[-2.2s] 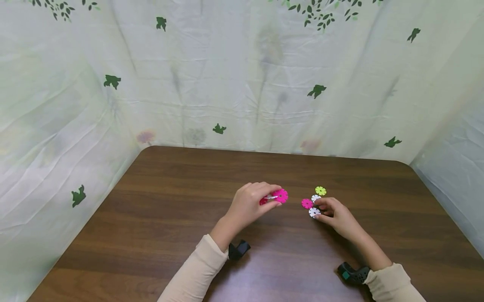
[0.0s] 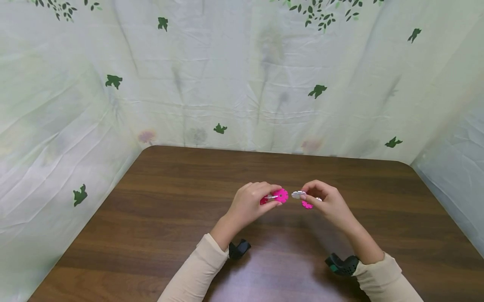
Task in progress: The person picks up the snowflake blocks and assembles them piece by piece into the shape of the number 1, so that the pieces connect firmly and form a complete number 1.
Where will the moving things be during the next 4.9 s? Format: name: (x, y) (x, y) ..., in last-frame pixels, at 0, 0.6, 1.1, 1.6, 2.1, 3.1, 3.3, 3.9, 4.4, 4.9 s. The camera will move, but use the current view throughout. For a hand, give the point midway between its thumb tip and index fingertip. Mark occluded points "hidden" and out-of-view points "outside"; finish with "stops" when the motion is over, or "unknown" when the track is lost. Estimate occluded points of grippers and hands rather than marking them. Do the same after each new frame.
white snowflake block: (298, 195) (293, 194) (290, 195) (289, 195) (289, 196) (283, 199) (282, 198) (279, 195) stops
right hand: (294, 196) (288, 196) (287, 196) (286, 197) (285, 197) (279, 198) (279, 198) (291, 193) (299, 197) (300, 202)

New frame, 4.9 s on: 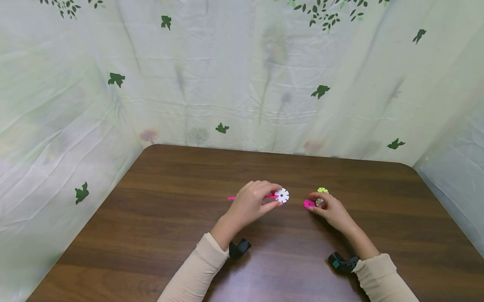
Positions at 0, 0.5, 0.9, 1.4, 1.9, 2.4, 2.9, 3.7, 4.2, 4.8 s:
pink snowflake block: (309, 204) (309, 206) (310, 202) (305, 195) (296, 193) stops
right hand: (302, 203) (301, 205) (302, 200) (298, 195) (289, 196) (287, 197) stops

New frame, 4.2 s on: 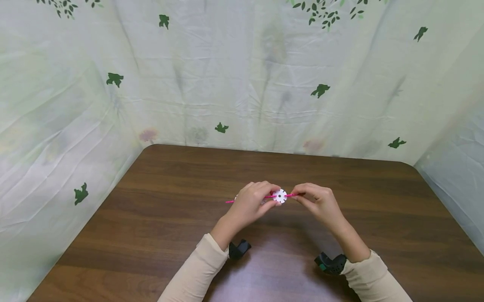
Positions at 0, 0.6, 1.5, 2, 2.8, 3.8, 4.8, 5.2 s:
pink and white snowflake block chain: (267, 198) (268, 199) (265, 199) (267, 199) (255, 200) (252, 199) stops
pink snowflake block: (291, 195) (292, 196) (291, 194) (289, 197) (285, 198) (282, 195) stops
right hand: (285, 197) (284, 197) (285, 196) (284, 197) (281, 195) (311, 193) (313, 208) (313, 202)

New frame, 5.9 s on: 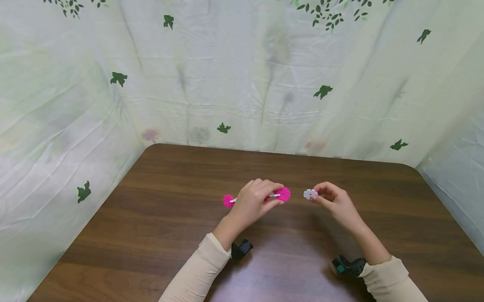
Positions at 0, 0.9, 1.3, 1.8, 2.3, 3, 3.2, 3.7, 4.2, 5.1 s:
white snowflake block: (310, 195) (296, 194) (294, 195) (295, 196) (294, 197) (295, 196) (296, 196) (297, 195) (292, 197) (287, 197)
right hand: (305, 195) (290, 196) (290, 197) (292, 200) (291, 200) (290, 198) (290, 198) (293, 198) (288, 198) (293, 191)

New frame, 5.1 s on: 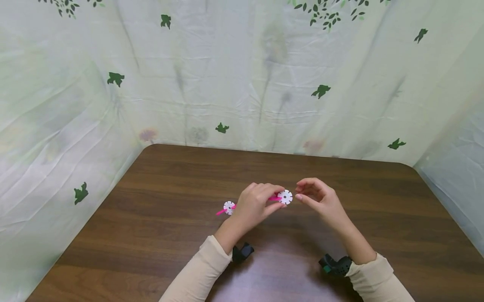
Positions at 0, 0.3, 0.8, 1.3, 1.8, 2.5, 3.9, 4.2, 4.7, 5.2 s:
yellow-green snowflake block: hidden (323, 192) (323, 192) (323, 192) (322, 194) (321, 193) (297, 195) stops
right hand: (291, 191) (303, 181) (314, 181) (315, 187) (315, 192) (313, 191) (290, 197) (290, 198) (289, 199) (282, 200)

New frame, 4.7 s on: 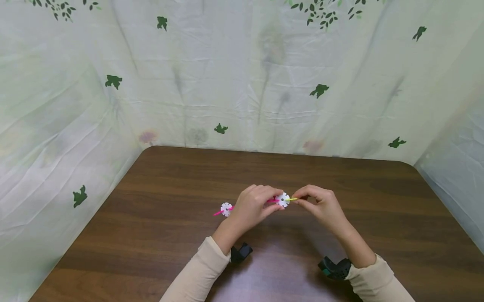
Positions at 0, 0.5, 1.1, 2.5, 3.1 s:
pink and white snowflake block chain: (244, 206) (245, 207) (249, 207) (269, 222) (281, 228)
pink snowflake block: (273, 201) (275, 202) (276, 202) (287, 189) (283, 189)
white snowflake block: (283, 200) (285, 200) (287, 199) (292, 180) (283, 180)
yellow-green snowflake block: (293, 199) (295, 200) (298, 198) (299, 171) (284, 170)
right hand: (287, 200) (280, 201) (282, 200) (292, 172) (278, 173)

